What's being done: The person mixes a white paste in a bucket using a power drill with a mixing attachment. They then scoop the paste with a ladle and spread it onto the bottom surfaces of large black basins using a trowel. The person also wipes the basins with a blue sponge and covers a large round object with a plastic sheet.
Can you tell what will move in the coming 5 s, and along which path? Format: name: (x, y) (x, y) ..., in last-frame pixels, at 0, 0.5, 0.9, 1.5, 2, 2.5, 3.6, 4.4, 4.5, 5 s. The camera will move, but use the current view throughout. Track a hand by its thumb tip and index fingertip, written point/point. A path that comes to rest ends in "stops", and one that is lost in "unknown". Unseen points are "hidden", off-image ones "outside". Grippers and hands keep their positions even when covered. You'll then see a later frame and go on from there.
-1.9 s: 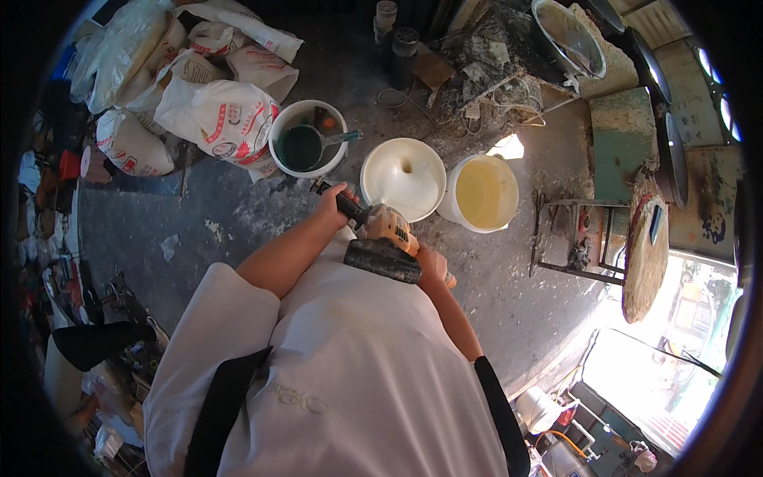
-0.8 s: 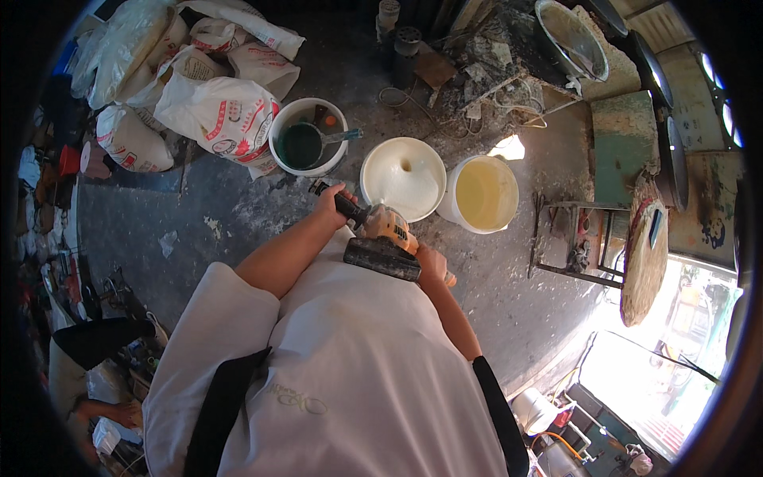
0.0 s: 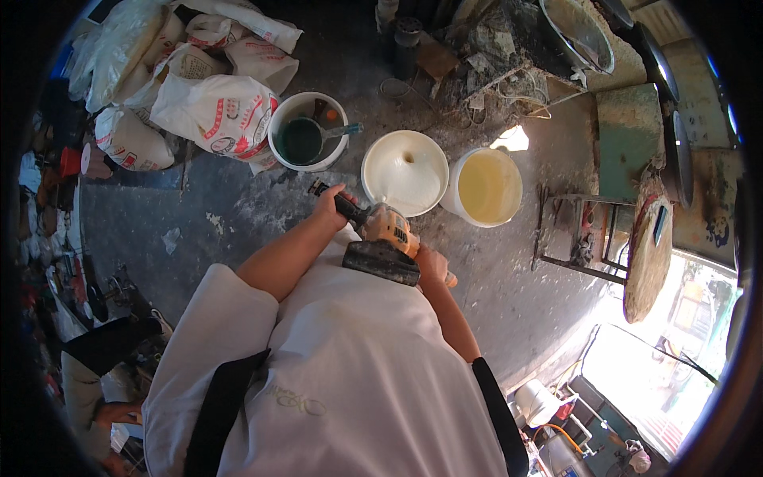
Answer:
orange and black power drill with mixing attachment: (387, 233) (389, 233) (388, 231) (388, 231) (386, 231) (396, 242) (414, 243) (408, 225) (407, 224) (402, 221)
left hand: (342, 183)/(342, 191) (344, 184)/(344, 193) (341, 183)/(341, 192) (340, 184)/(341, 192) (339, 186)/(340, 194) (360, 190)/(359, 195) (386, 176)/(389, 185) (372, 163)/(372, 172) (372, 163)/(371, 172) (364, 162)/(365, 171)
right hand: (416, 257)/(419, 253) (417, 256)/(419, 251) (418, 253)/(419, 250) (415, 254)/(418, 249) (415, 254)/(418, 249) (422, 265)/(424, 263) (431, 266)/(435, 266) (432, 247)/(435, 246) (431, 247)/(434, 246) (426, 244)/(433, 239)

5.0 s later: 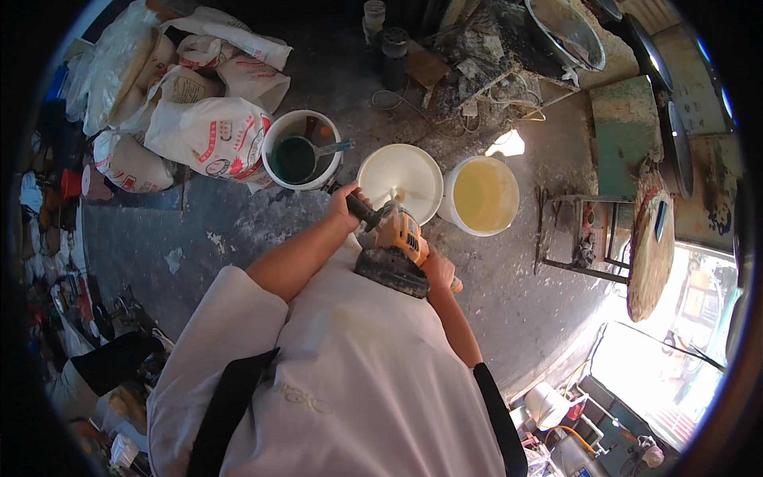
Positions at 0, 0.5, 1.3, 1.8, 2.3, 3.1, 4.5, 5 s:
orange and black power drill with mixing attachment: (396, 237) (391, 237) (384, 244) (381, 249) (380, 255) stops
left hand: (355, 181)/(356, 189) (347, 183)/(350, 191) (339, 194)/(342, 199) (335, 202)/(335, 208) (334, 209)/(334, 215) stops
right hand: (421, 259)/(428, 253) (417, 257)/(424, 254) (411, 263)/(420, 257) (410, 267)/(414, 264) (410, 271)/(414, 268) stops

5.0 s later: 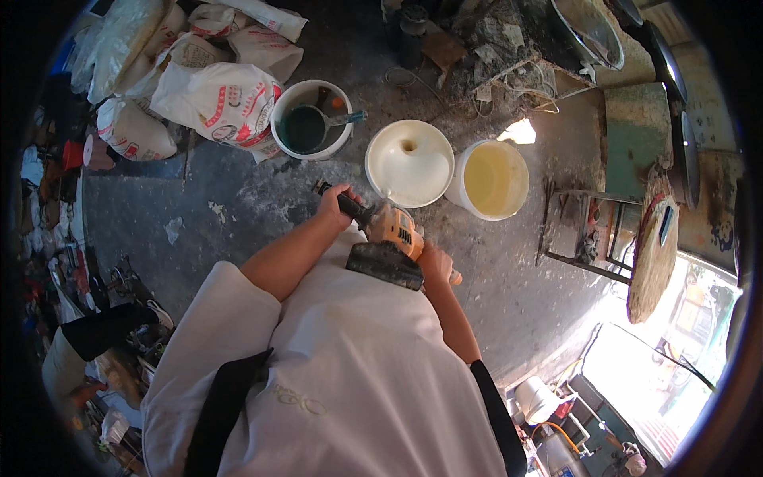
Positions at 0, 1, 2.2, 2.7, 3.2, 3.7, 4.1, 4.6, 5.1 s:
orange and black power drill with mixing attachment: (391, 233) (390, 233) (390, 233) (403, 222) (405, 213) (398, 216) stops
left hand: (346, 183)/(347, 188) (346, 184)/(346, 189) (347, 182)/(348, 188) (361, 165)/(362, 171) (362, 158)/(361, 166) (353, 165)/(353, 171) stops
right hand: (421, 251)/(424, 250) (420, 250)/(422, 249) (421, 250)/(423, 250) (432, 242)/(435, 239) (430, 235)/(438, 230) (419, 237)/(430, 231) (419, 244)/(429, 236) (422, 240)/(431, 231) (424, 236)/(431, 229)

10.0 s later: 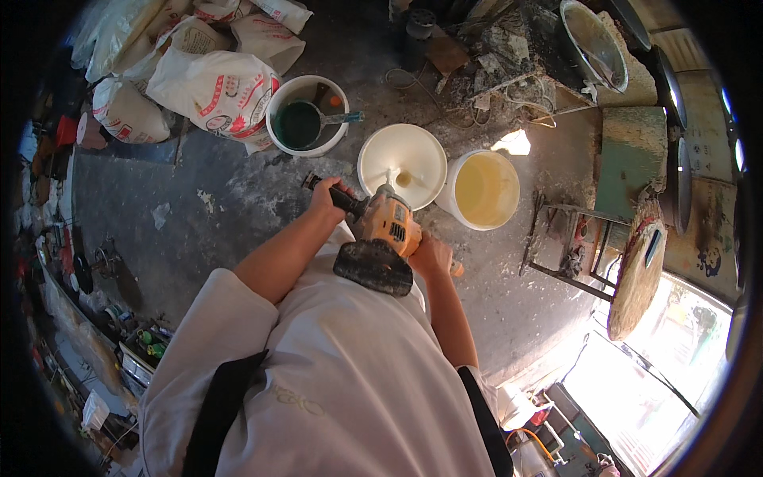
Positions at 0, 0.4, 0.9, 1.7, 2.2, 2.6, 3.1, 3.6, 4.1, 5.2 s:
orange and black power drill with mixing attachment: (385, 227) (386, 226) (386, 225) (384, 225) (381, 225) (379, 225) (384, 224) (387, 225) (385, 228) (422, 255)
left hand: (338, 177)/(337, 182) (339, 177)/(338, 183) (339, 176)/(339, 181) (338, 177)/(337, 182) (332, 178)/(335, 183) (333, 178)/(335, 182) (337, 175)/(338, 180) (341, 176)/(341, 181) (343, 175)/(343, 179) (382, 158)/(395, 155)
right hand: (413, 247)/(419, 242) (416, 247)/(421, 241) (411, 246)/(421, 237) (413, 246)/(417, 239) (411, 247)/(414, 239) (409, 248)/(415, 240) (413, 246)/(419, 239) (416, 247)/(422, 241) (413, 254)/(416, 241) (405, 283)/(407, 275)

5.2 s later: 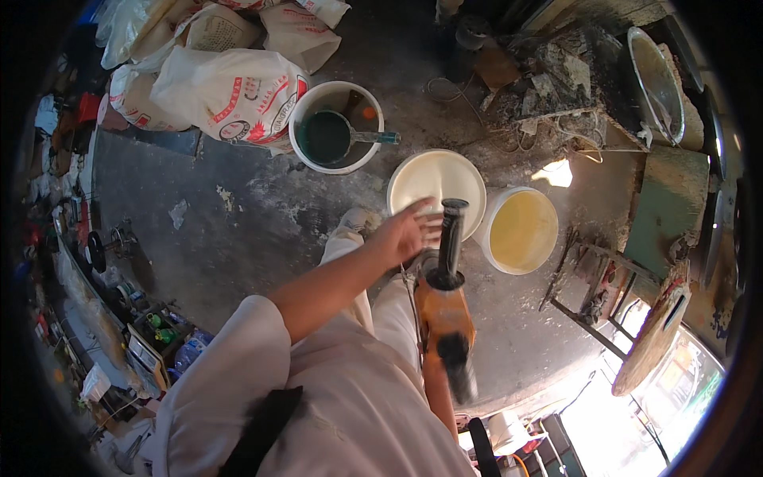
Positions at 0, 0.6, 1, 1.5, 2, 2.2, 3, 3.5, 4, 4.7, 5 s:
orange and black power drill with mixing attachment: (444, 308) (455, 348) (460, 313) (470, 300) (470, 301) (470, 300) (464, 297) (442, 297) (427, 274) (419, 275) (417, 276)
green plastic ladle: (331, 137) (330, 135) (322, 139) (348, 160) (413, 177) (431, 171) (330, 147) (326, 153) stops
left hand: (415, 211)/(431, 203) (373, 128)/(376, 134) (348, 178)/(345, 180) (336, 242)/(326, 230) (357, 253)/(347, 239) (358, 248)/(351, 235) (348, 166)/(349, 167) (455, 220)/(446, 226) (391, 193)/(385, 207) (384, 197)/(379, 207) (381, 199)/(376, 211)
right hand: (421, 336)/(425, 325) (428, 364)/(432, 353) (433, 341)/(441, 324) (438, 333)/(444, 321) (439, 331)/(442, 323) (440, 330)/(442, 322) (432, 329)/(433, 323) (436, 327)/(446, 323) (447, 305)/(458, 299) (441, 307)/(449, 301) (442, 308)/(449, 298)

